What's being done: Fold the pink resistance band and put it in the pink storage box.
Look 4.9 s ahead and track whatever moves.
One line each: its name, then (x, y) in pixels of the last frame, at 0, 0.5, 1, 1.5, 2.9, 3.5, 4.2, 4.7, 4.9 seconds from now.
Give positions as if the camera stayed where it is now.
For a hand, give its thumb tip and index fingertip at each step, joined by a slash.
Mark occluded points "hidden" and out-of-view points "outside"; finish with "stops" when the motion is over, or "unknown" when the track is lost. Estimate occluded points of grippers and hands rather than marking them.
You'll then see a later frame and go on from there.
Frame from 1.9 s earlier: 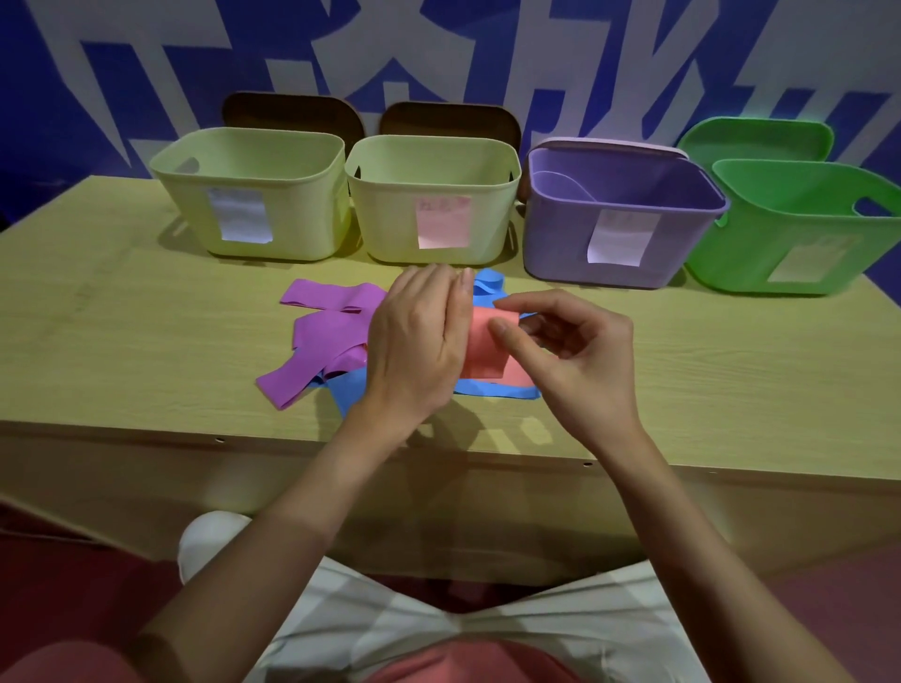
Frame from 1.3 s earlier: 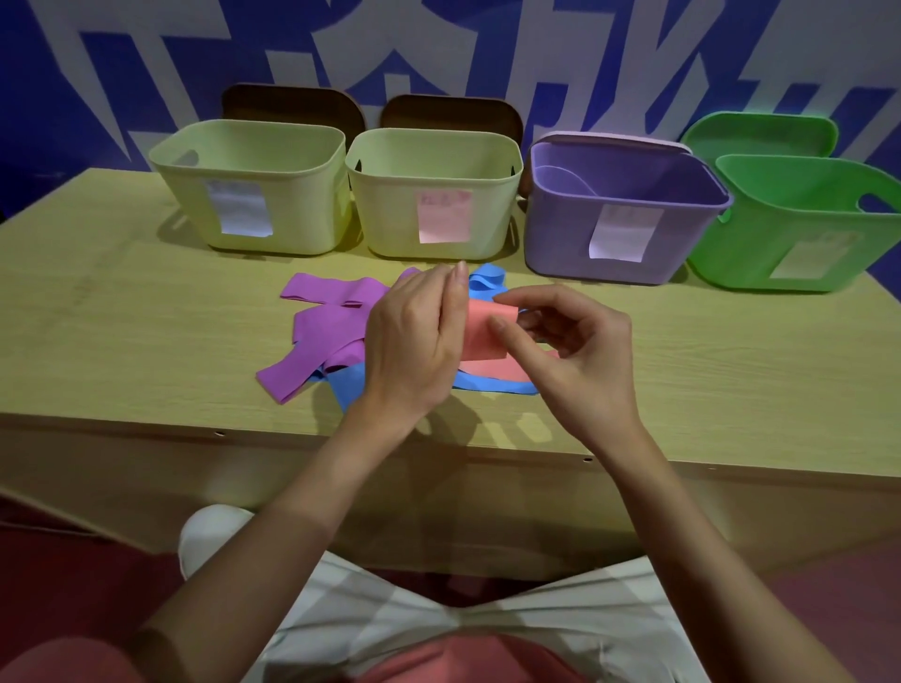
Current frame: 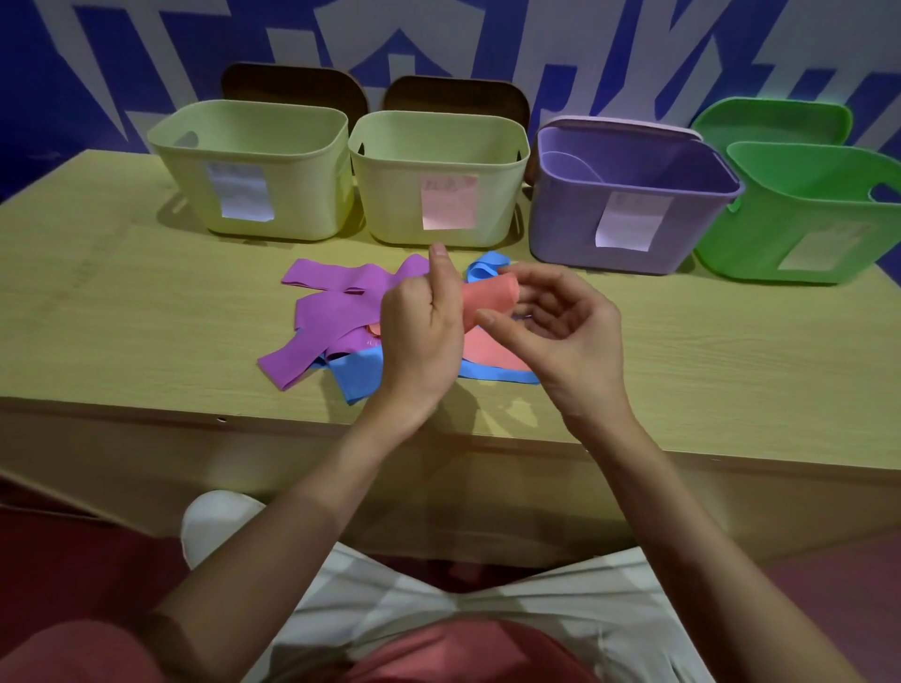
pink resistance band: (487, 297) (493, 291) (472, 203) (453, 73) hidden (473, 184) hidden hidden hidden
left hand: (442, 246)/(444, 318) (451, 247)/(454, 322) (440, 181)/(456, 237) (409, 88)/(426, 129) (397, 136)/(399, 149) (389, 120)/(394, 122) (395, 312)/(399, 303) (424, 352)/(428, 317) (418, 349)/(421, 310)
right hand: (478, 320)/(498, 278) (489, 306)/(501, 310) (473, 217)/(481, 199) (455, 71)/(462, 73) (457, 204)/(465, 191) (454, 137)/(472, 153) (501, 308)/(503, 300) (546, 370)/(559, 339) (551, 370)/(563, 363)

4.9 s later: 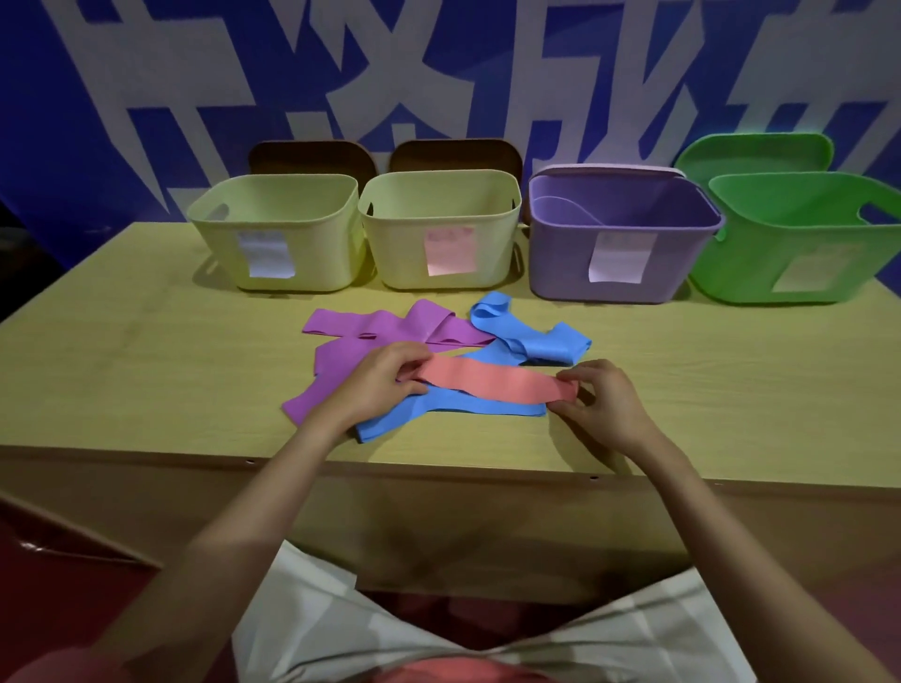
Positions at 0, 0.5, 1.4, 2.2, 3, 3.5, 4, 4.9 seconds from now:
pink resistance band: (493, 380) (500, 343) (517, 400) (532, 398) (603, 344) (609, 367) (613, 365) (607, 376)
left hand: (426, 387)/(428, 350) (412, 319)/(421, 325) (419, 373)/(418, 381) (420, 364)/(419, 372) (529, 256)/(541, 247) (599, 277)/(608, 280) (614, 393)/(613, 388) (597, 451)/(596, 443)
right hand: (551, 402)/(563, 394) (573, 334)/(565, 343) (593, 379)/(597, 394) (612, 382)/(618, 394) (710, 398)/(683, 397) (648, 418)/(635, 421) (648, 435)/(642, 446) (628, 463)/(625, 444)

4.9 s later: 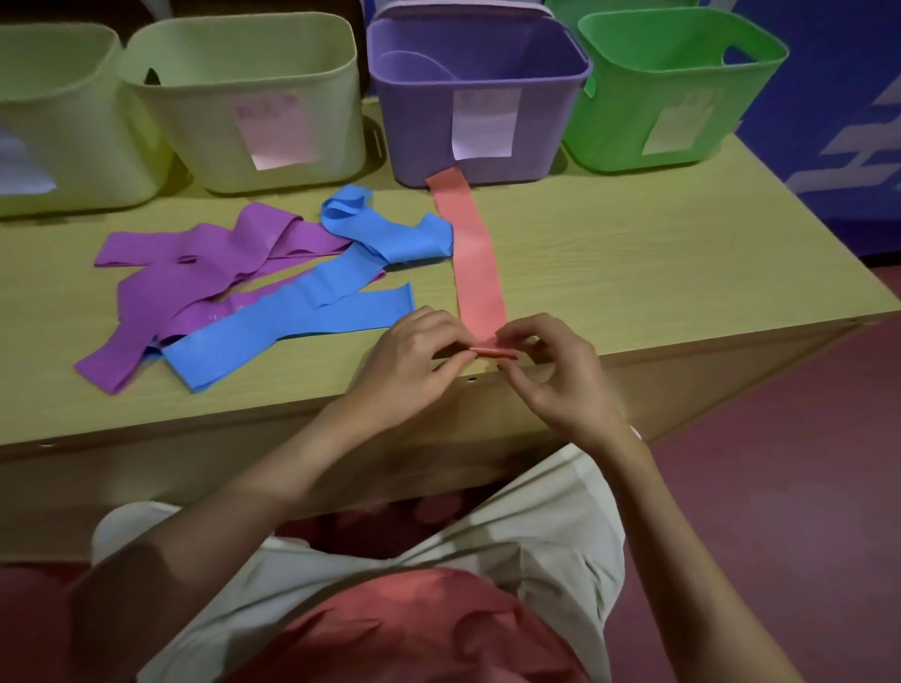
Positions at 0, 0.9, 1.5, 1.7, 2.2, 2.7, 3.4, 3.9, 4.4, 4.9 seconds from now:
left hand: (472, 352)/(471, 344) (473, 355)/(468, 349) (474, 338)/(472, 334) (474, 338)/(472, 336) (473, 324)/(471, 329) (469, 336)/(471, 335) (473, 341)/(474, 341) (476, 328)/(464, 327) (476, 344)/(472, 336) (477, 344)/(476, 346)
right hand: (503, 359)/(499, 339) (495, 358)/(495, 346) (499, 337)/(494, 338) (497, 338)/(497, 341) (500, 335)/(501, 338) (499, 340)/(496, 335) (497, 344)/(496, 338) (498, 337)/(509, 334) (497, 345)/(501, 339) (504, 344)/(513, 353)

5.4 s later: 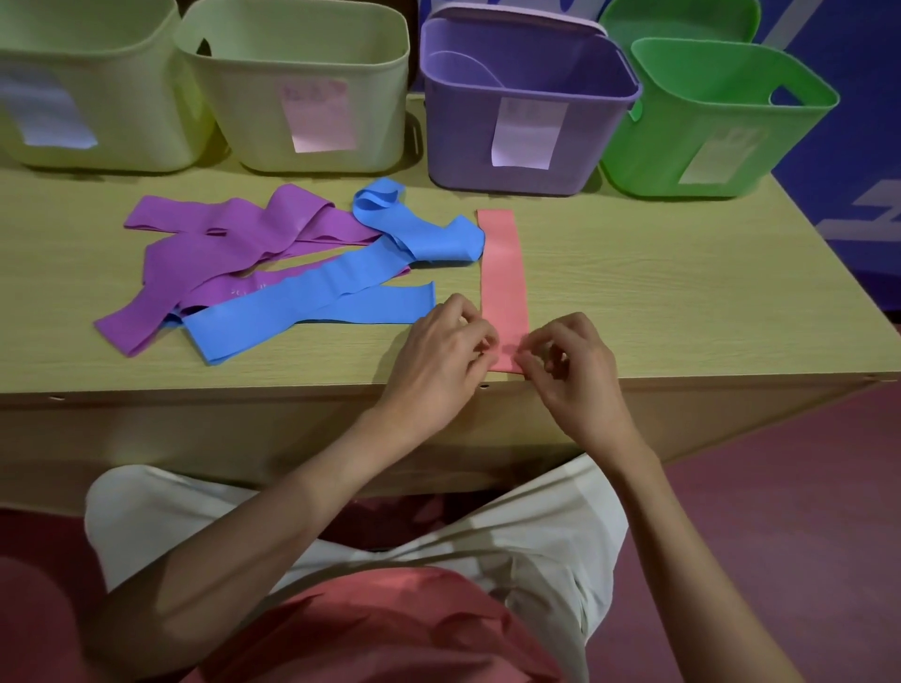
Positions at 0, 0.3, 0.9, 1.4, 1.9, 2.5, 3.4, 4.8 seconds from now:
left hand: (493, 352)/(489, 346) (499, 361)/(486, 352) (492, 336)/(474, 344) (495, 347)/(486, 335) (489, 331)/(487, 326) (490, 319)/(484, 314) (496, 336)/(488, 332) (480, 329)/(476, 333)
right hand: (515, 351)/(524, 347) (512, 367)/(514, 348) (514, 340)/(526, 342) (516, 351)/(522, 341) (518, 337)/(521, 336) (513, 334)/(517, 327) (521, 345)/(526, 339) (523, 334)/(522, 332)

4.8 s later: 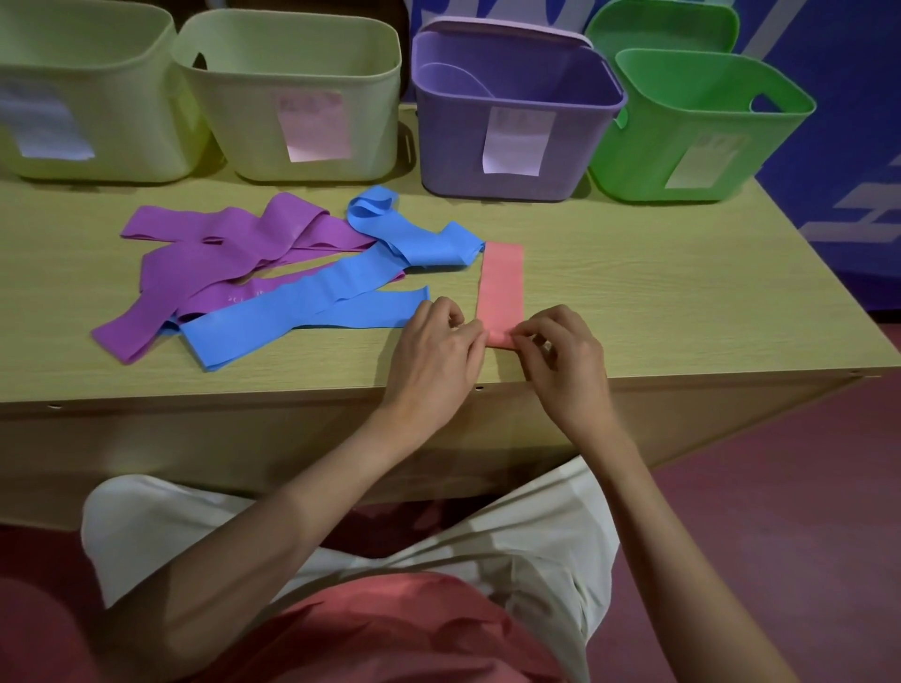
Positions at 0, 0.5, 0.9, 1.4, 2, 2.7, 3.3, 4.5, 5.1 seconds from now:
pink resistance band: (500, 299) (499, 300) (490, 331) (459, 319) (381, 309) (356, 310) (347, 315) (334, 294) (333, 300)
left hand: (474, 332)/(471, 336) (481, 341)/(477, 318) (472, 332)/(472, 317) (436, 281)/(446, 272) (362, 268)/(373, 246) (341, 251)/(355, 250) (294, 238)/(315, 281) (295, 223)/(293, 296) (290, 219)/(287, 290)
right hand: (516, 337)/(516, 335) (512, 331)/(513, 326) (505, 334)/(500, 321) (471, 306)/(474, 271) (401, 285)/(399, 251) (381, 282)/(370, 256) (358, 283)/(350, 252) (349, 291)/(347, 255) (347, 293)/(348, 254)

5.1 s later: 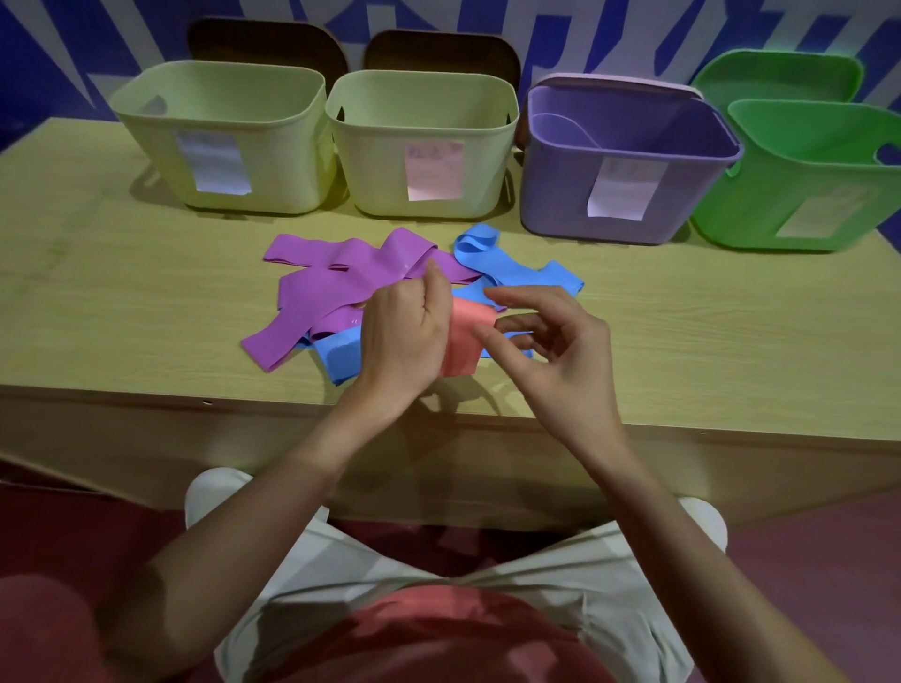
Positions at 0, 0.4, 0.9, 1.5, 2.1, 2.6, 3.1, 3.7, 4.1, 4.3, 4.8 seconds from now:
pink resistance band: (466, 334) (476, 338) (471, 336) (480, 337) (484, 315) (473, 263) (446, 156) (437, 98) (429, 148) (431, 160) (436, 167)
left hand: (434, 259)/(426, 321) (456, 267)/(440, 316) (442, 265)/(429, 324) (452, 271)/(441, 327) (469, 280)/(443, 329) (467, 288)/(469, 270) (442, 190)/(416, 149) (372, 63)/(370, 54) (380, 95)/(376, 84) (382, 94)/(379, 88) (382, 94)/(380, 90)
right hand: (480, 328)/(487, 294) (487, 328)/(490, 304) (480, 332)/(483, 303) (496, 324)/(488, 315) (491, 317)/(499, 290) (485, 273)/(491, 237) (458, 166)/(455, 139) (435, 91)/(440, 87) (430, 143)/(435, 139) (429, 157)/(434, 153) (431, 167)/(439, 159)

